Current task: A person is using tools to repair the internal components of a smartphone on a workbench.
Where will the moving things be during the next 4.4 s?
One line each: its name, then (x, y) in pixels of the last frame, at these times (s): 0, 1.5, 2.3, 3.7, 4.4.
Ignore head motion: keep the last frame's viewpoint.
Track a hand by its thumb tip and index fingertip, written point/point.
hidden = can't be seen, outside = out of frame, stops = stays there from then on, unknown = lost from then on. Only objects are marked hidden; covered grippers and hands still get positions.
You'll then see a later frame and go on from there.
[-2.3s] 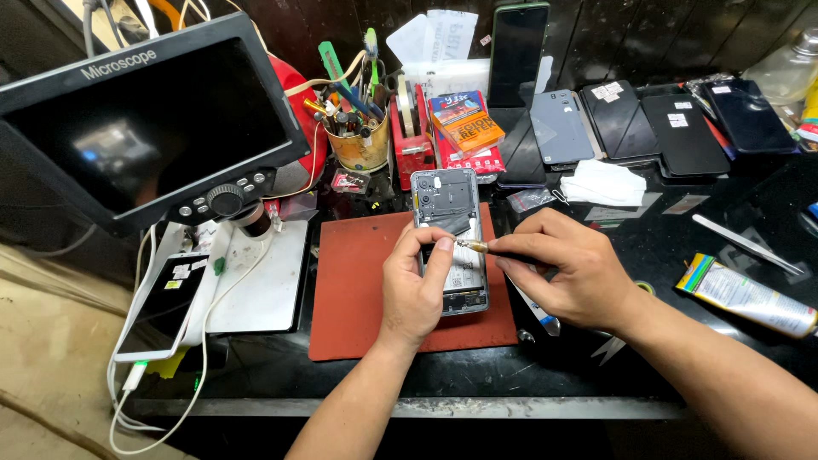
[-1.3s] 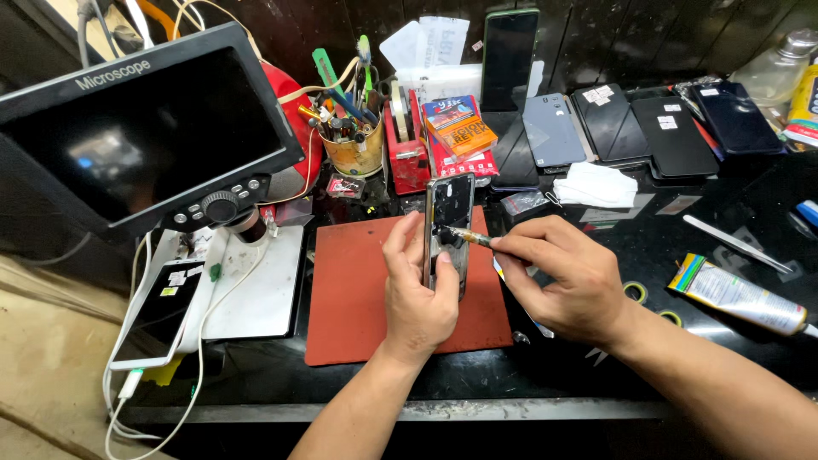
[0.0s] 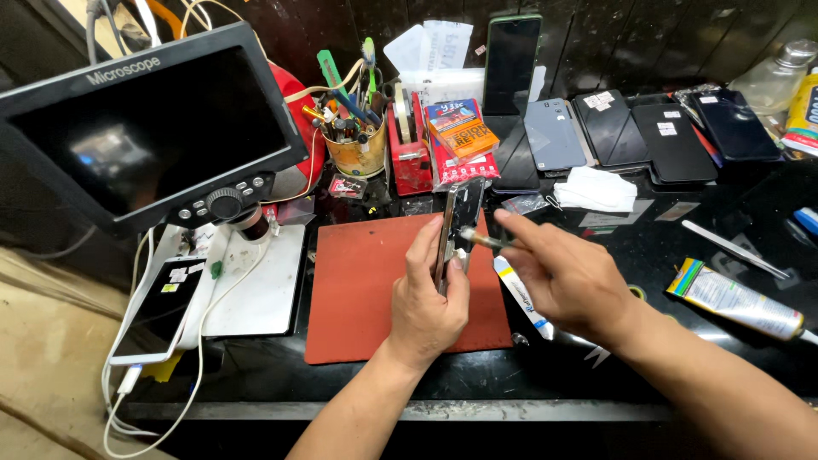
craft knife with brass collar: (498, 244) (499, 243) (484, 259) (483, 262) (531, 226)
left hand: (459, 264)/(440, 218) (446, 255)/(446, 227) (443, 246)/(448, 245) (440, 246)/(443, 248) (454, 269)/(476, 259)
right hand: (510, 253)/(503, 218) (496, 251)/(489, 233) (485, 264)/(477, 255) (487, 266)/(481, 260) (532, 228)/(534, 209)

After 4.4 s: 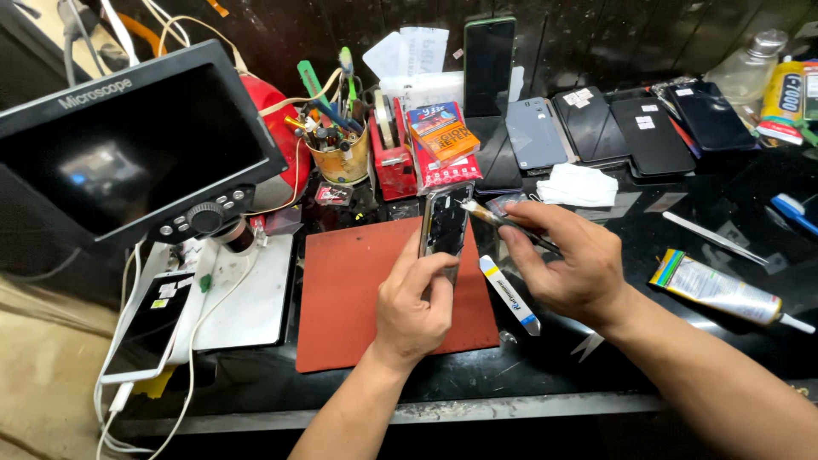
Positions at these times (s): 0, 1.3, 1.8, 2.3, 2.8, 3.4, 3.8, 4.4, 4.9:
smartphone with back cover removed: (444, 245) (454, 243) (452, 243) (453, 244) (438, 254) (429, 253) (424, 248) (425, 249) (435, 243)
craft knife with brass collar: (506, 225) (506, 220) (503, 220) (505, 221) (474, 250) (462, 256) (465, 259) (467, 261) (468, 254)
left hand: (436, 271)/(456, 261) (444, 276)/(470, 266) (445, 278)/(471, 268) (444, 277)/(471, 267) (434, 256)/(439, 244) (422, 249)/(431, 246) (424, 248)/(428, 243) (426, 248)/(433, 243) (433, 266)/(453, 255)
right hand: (508, 227)/(508, 209) (529, 219)/(519, 187) (511, 226)/(508, 186) (514, 221)/(508, 192) (480, 251)/(472, 237) (468, 260)/(460, 255) (470, 265)/(464, 259) (470, 266)/(464, 262) (475, 261)/(470, 248)

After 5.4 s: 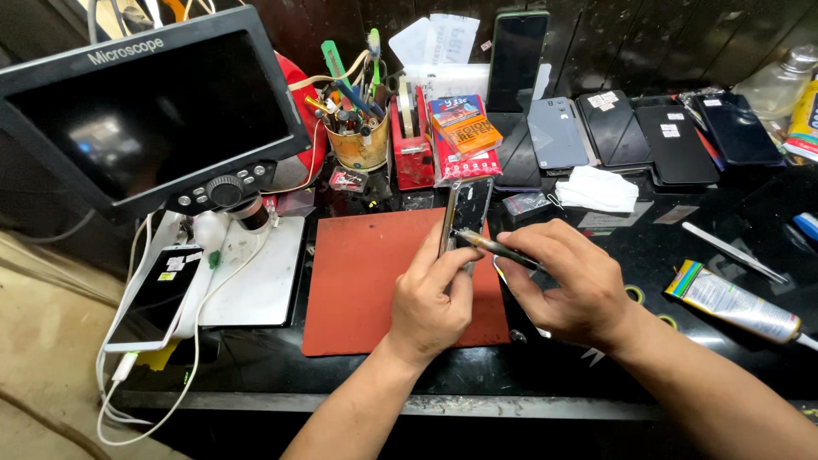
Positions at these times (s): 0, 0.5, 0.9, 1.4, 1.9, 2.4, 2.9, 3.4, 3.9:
smartphone with back cover removed: (464, 234) (466, 234) (466, 234) (469, 235) (469, 237) (457, 248) (453, 247) stops
craft knife with brass collar: (498, 249) (498, 249) (497, 250) (499, 252) (497, 251) (492, 254) (481, 261) stops
left hand: (458, 263)/(484, 254) (460, 267)/(487, 261) (461, 267)/(488, 262) (461, 269)/(487, 263) (461, 270)/(485, 266) (449, 254)/(459, 243) (445, 248)/(450, 245) (439, 242)/(451, 241) (438, 240)/(452, 243)
right hand: (497, 257)/(497, 238) (514, 252)/(507, 221) (519, 255)/(500, 224) (493, 260)/(486, 222) (491, 258)/(484, 236) (496, 255)/(488, 255) (492, 270)/(474, 265) (488, 268)/(483, 260) (490, 267)/(485, 262)

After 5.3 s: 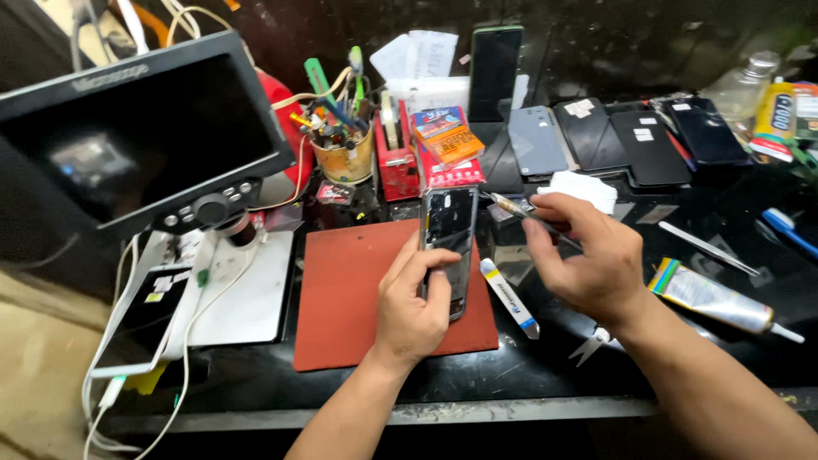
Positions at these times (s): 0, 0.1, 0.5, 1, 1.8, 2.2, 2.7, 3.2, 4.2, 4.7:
craft knife with brass collar: (528, 216) (535, 215) (532, 221) (528, 216) (531, 221) (528, 222) (526, 218) (485, 256) (482, 252) (474, 259)
left hand: (436, 268)/(457, 257) (440, 271)/(461, 260) (442, 271)/(464, 263) (453, 276)/(474, 272) (450, 279)/(473, 273) (450, 280)/(474, 273) (442, 276)/(469, 268) (445, 259)/(450, 246) (449, 258)/(451, 252) (442, 255)/(448, 251)
right hand: (527, 221)/(534, 204) (532, 215)/(536, 197) (530, 220)/(533, 200) (539, 214)/(532, 192) (525, 231)/(526, 189) (528, 231)/(526, 186) (522, 224)/(519, 194) (502, 252)/(487, 253) (484, 257)/(476, 241) (474, 267)/(467, 249)

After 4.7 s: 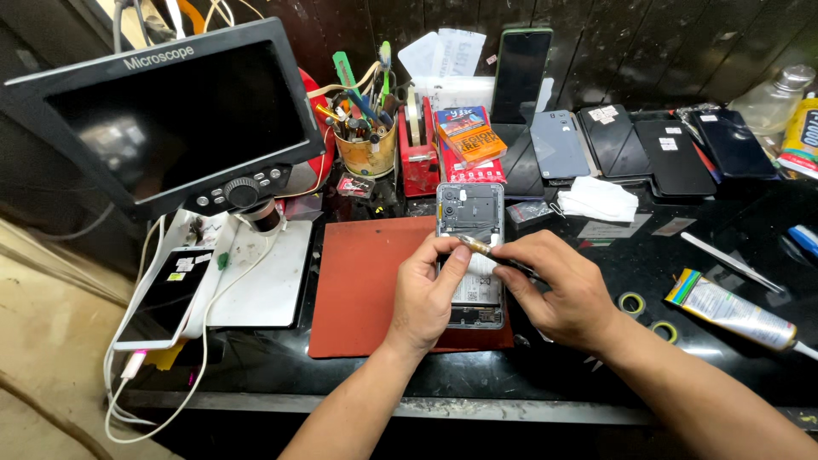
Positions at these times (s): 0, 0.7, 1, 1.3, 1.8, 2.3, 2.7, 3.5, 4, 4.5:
smartphone with back cover removed: (470, 256) (463, 251) (463, 251) (465, 252) (480, 245) (487, 245) (492, 245) (435, 202) (432, 210) (422, 222)
craft knife with brass collar: (498, 257) (503, 256) (504, 259) (508, 257) (530, 229) (532, 228) (537, 228) (475, 167) (482, 182) (456, 188)
left hand: (464, 252)/(470, 248) (460, 247)/(464, 245) (462, 249)/(465, 243) (463, 250)/(467, 246) (473, 273)/(502, 262) (474, 277)/(507, 268) (481, 281)/(511, 276) (428, 237)/(454, 227) (425, 244)/(453, 235) (414, 225)/(431, 209)
right hand: (497, 265)/(491, 247) (519, 256)/(512, 251) (518, 256)/(509, 254) (522, 254)/(510, 253) (540, 238)/(536, 233) (539, 238)/(534, 229) (555, 231)/(549, 215) (485, 154)/(473, 139) (473, 191)/(459, 150) (469, 184)/(451, 183)

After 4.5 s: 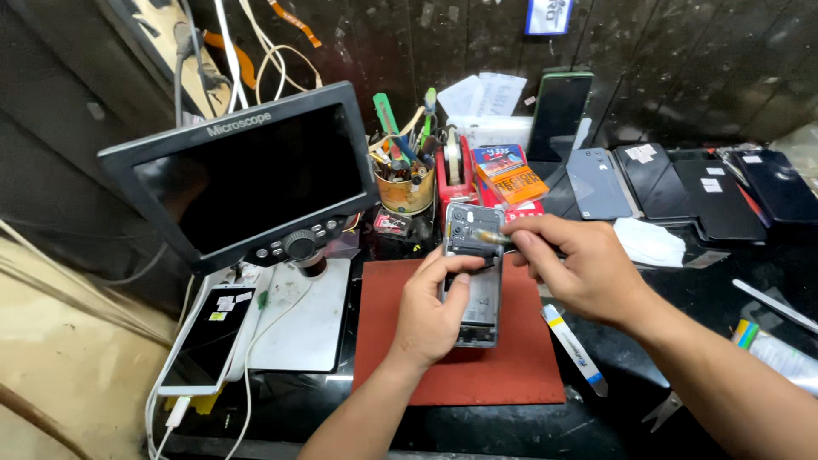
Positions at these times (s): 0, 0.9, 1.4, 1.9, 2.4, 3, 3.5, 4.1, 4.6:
smartphone with back cover removed: (473, 272) (458, 265) (458, 267) (453, 269) (448, 262) (448, 257) (451, 257) (449, 258) (464, 253)
craft knife with brass collar: (511, 241) (490, 263) (489, 266) (480, 271) (485, 266) (484, 269) (485, 269) (488, 265) (504, 246)
left hand: (464, 275)/(483, 260) (450, 263)/(457, 267) (448, 264)/(453, 268) (434, 270)/(441, 280) (436, 259)/(447, 258) (435, 258)/(442, 255) (440, 261)/(448, 253) (445, 262)/(451, 253) (455, 288)/(484, 270)
right hand: (525, 238)/(506, 235) (507, 253)/(490, 255) (504, 259)/(489, 257) (491, 269)/(479, 264) (497, 264)/(482, 260) (488, 273)/(476, 263) (483, 272)/(474, 263) (492, 270)/(482, 259) (516, 254)/(511, 242)

